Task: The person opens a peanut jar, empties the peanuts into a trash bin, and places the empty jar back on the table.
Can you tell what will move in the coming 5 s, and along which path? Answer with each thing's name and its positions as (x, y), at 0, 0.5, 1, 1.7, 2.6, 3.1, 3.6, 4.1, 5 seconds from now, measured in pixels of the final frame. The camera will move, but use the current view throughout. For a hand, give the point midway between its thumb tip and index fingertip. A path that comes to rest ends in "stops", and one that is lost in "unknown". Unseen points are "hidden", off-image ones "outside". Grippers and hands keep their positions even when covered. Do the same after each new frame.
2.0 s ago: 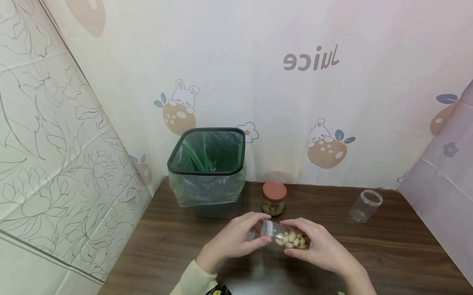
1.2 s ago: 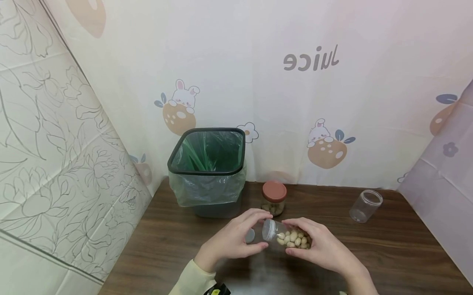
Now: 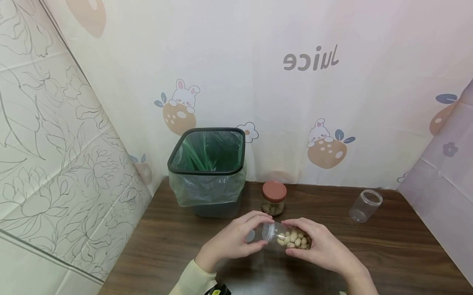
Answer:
tall clear plastic jar: (288, 236) (288, 236) (289, 235) (292, 234) (294, 234) (294, 234) (294, 234) (295, 232) (295, 185)
clear round plastic lid: (268, 232) (267, 230) (265, 229) (253, 225) (226, 233) stops
left hand: (278, 236) (278, 233) (276, 229) (265, 225) (237, 235) (237, 235) (232, 234) (199, 208) (182, 149)

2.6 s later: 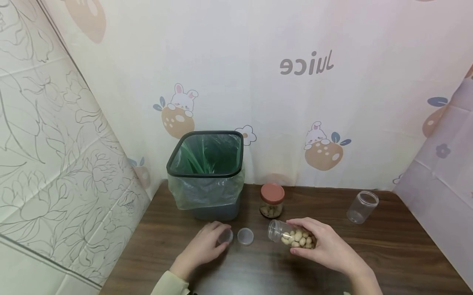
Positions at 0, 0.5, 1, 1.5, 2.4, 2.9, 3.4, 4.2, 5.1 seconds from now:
tall clear plastic jar: (292, 235) (292, 235) (292, 235) (294, 233) (293, 187) (286, 160) (267, 144) (244, 147) (237, 147)
left hand: (236, 237) (236, 237) (231, 236) (197, 211) (181, 152) (188, 156) (185, 156) stops
right hand: (297, 238) (296, 239) (296, 239) (298, 236) (299, 188) (291, 160) (275, 145) (250, 148) (247, 148)

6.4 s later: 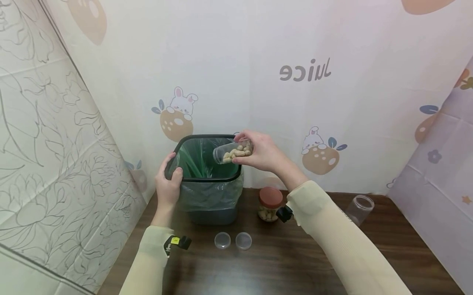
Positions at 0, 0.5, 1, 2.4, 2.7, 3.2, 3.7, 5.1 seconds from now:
tall clear plastic jar: (233, 152) (232, 151) (232, 152) (231, 154) (229, 155) (225, 153) (227, 150) (281, 149)
right hand: (241, 150) (240, 148) (238, 149) (233, 147) (231, 146) (230, 145) (229, 142) (296, 153)

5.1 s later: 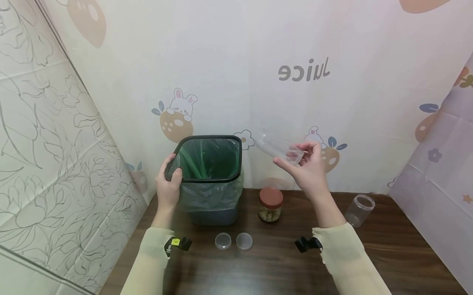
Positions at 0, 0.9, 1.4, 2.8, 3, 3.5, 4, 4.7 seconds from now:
tall clear plastic jar: (280, 148) (310, 159) (318, 167) (328, 203) (328, 205) (325, 208) stops
right hand: (295, 153) (321, 163) (327, 171) (334, 206) (334, 207) (331, 209) stops

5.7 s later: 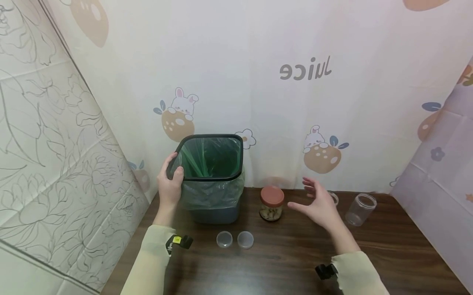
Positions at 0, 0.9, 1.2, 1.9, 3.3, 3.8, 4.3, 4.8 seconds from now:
wide jar with reddish-pink lid: (271, 204) (272, 204) (272, 204) (272, 204) (292, 198) (299, 200) (304, 202) (300, 207)
right hand: (305, 191) (283, 200) (282, 201) (278, 202) (298, 196) (304, 197) (308, 204) (306, 209)

